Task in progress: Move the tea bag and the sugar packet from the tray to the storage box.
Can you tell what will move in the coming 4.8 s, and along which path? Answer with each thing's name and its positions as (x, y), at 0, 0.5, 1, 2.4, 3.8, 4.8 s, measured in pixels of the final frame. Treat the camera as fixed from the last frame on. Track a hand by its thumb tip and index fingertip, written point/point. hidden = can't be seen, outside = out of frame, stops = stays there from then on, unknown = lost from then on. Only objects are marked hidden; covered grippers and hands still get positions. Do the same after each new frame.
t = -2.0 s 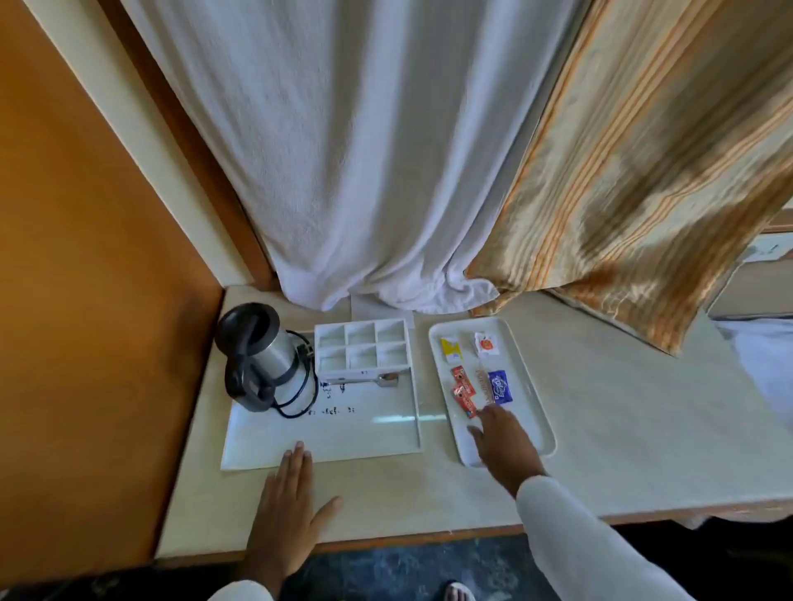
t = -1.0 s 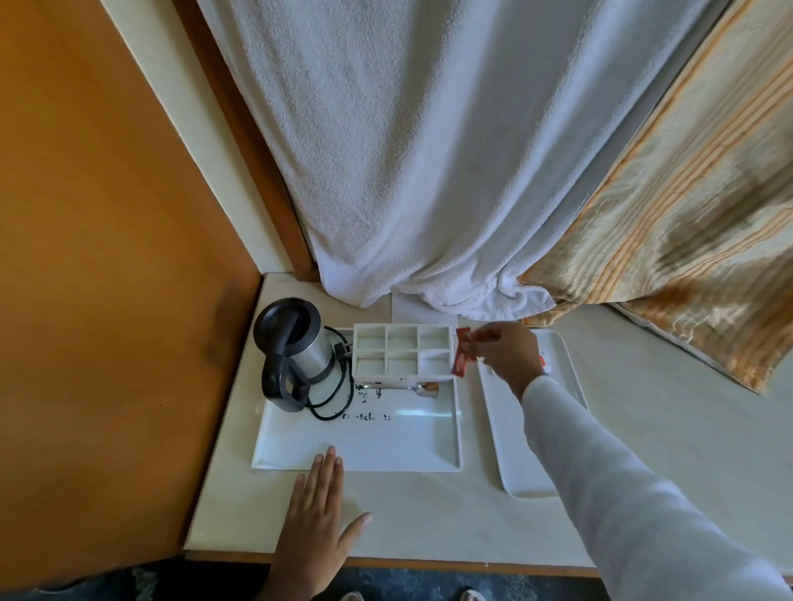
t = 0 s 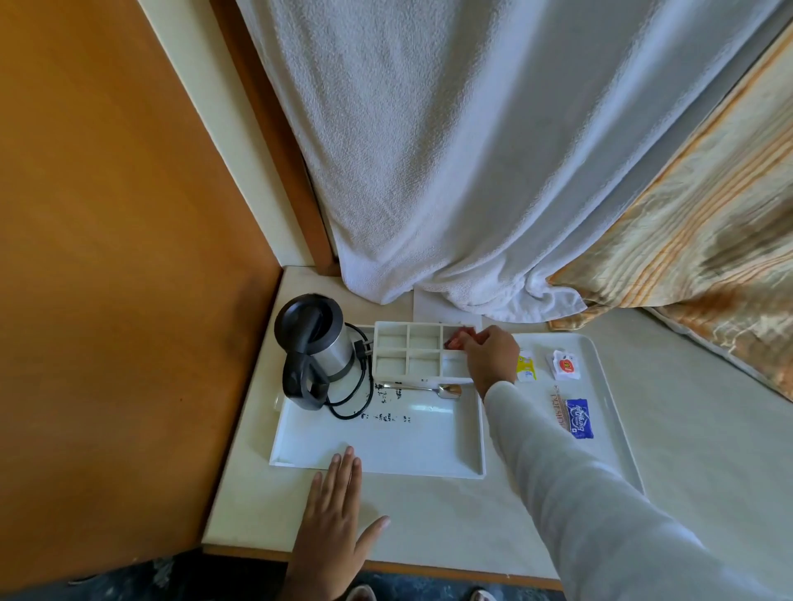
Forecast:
white sugar packet with orange logo: (565, 364) (564, 366) (548, 369) (456, 363) (458, 367) hidden
white sugar packet with orange logo: hidden hidden hidden (543, 372) (482, 344) (457, 365)
right hand: (463, 331)/(474, 343) (567, 359)/(586, 367) (543, 360)/(559, 369) (468, 359)/(466, 359) (484, 345)/(493, 343) (515, 373)/(523, 376)

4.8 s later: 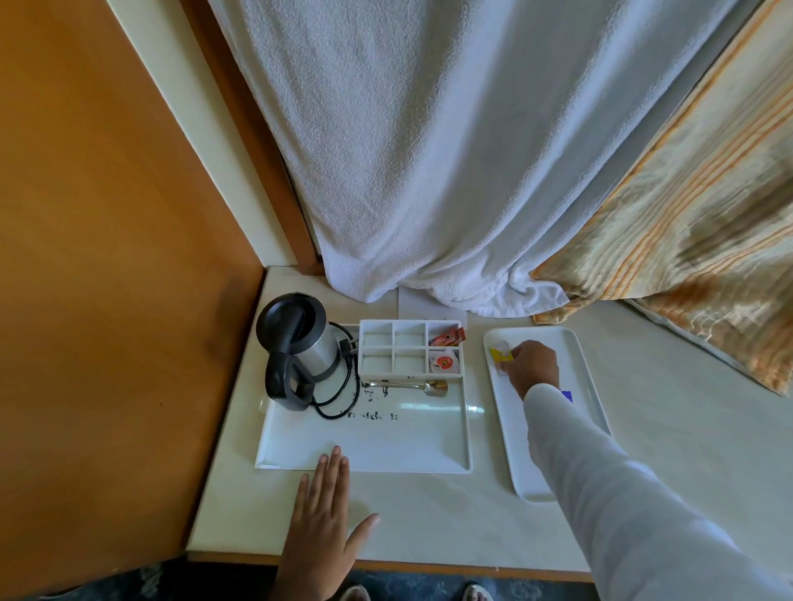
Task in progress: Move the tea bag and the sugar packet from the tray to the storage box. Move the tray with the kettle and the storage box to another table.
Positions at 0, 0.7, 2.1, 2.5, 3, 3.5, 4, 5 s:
red sachets: (447, 337) (447, 337) (447, 337) (447, 337) (447, 337) (447, 337) (447, 337) (529, 513)
white sugar packet with orange logo: (444, 362) (444, 362) (444, 362) (444, 362) (444, 362) (444, 362) (444, 362) (519, 522)
yellow tea bag: (501, 357) (408, 323) (402, 336) (402, 336) (402, 336) (402, 336) (402, 336) (460, 523)
blue packet: (566, 397) hidden (500, 384) (397, 360) (408, 362) (413, 362) (413, 362) (469, 523)
large white tray with black lettering: (364, 416) (364, 416) (364, 416) (364, 416) (364, 416) (364, 416) (368, 416) outside
steel and black electric kettle: (300, 347) (300, 347) (300, 347) (300, 347) (300, 347) (300, 347) (300, 347) (276, 528)
white compartment storage box: (410, 348) (410, 348) (410, 348) (410, 348) (410, 348) (410, 348) (410, 348) (461, 508)
metal spoon: (410, 387) (410, 387) (410, 387) (410, 387) (410, 387) (410, 387) (410, 387) (466, 587)
left hand: (376, 520)/(345, 463) (373, 519)/(345, 465) (375, 520)/(343, 464) (367, 521)/(335, 468) (374, 518)/(344, 463) (277, 426)/(257, 411) (279, 398)/(273, 395) outside/(230, 600)
right hand: (501, 368)/(509, 371) (431, 321)/(421, 323) (492, 372)/(504, 365) (405, 348)/(418, 352) (416, 348)/(426, 356) (468, 393)/(484, 381) (463, 409)/(469, 405) outside

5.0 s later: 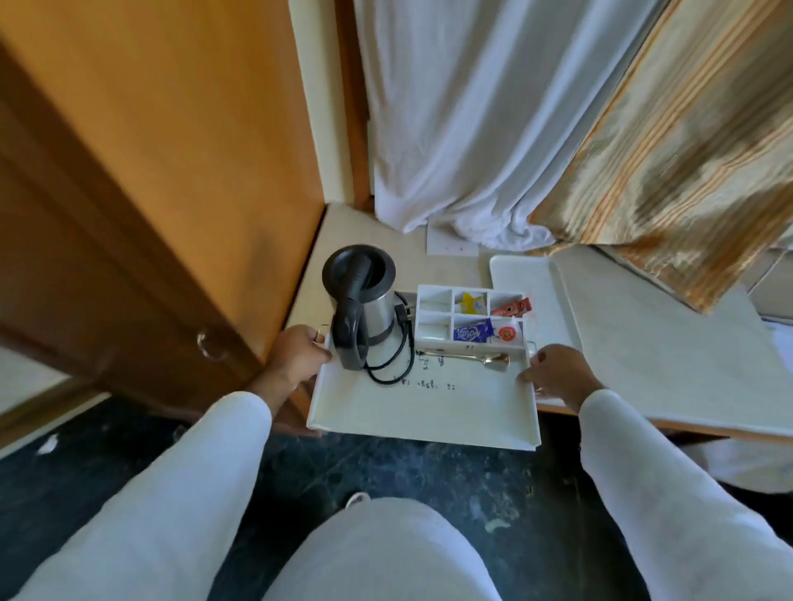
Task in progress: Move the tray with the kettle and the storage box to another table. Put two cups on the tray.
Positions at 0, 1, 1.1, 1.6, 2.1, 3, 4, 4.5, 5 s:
red sachets: (512, 309) (141, 427) (67, 434) outside outside outside outside stops
white sugar packet with orange logo: (506, 332) (159, 451) (92, 458) outside outside outside outside stops
yellow tea bag: (471, 302) (71, 463) outside outside outside outside outside stops
blue packet: (473, 331) (119, 476) (51, 484) outside outside outside outside stops
large white tray with black lettering: (424, 385) outside outside outside outside outside outside stops
steel and black electric kettle: (361, 301) outside outside outside outside outside outside stops
white compartment storage box: (470, 318) (84, 479) (7, 490) outside outside outside outside stops
metal spoon: (470, 358) (121, 520) (50, 529) outside outside outside outside stops
left hand: (331, 357)/(325, 351) outside outside outside outside outside outside outside outside
right hand: (517, 377)/(530, 377) (187, 490)/(189, 467) (121, 497)/(133, 472) outside outside outside outside outside outside

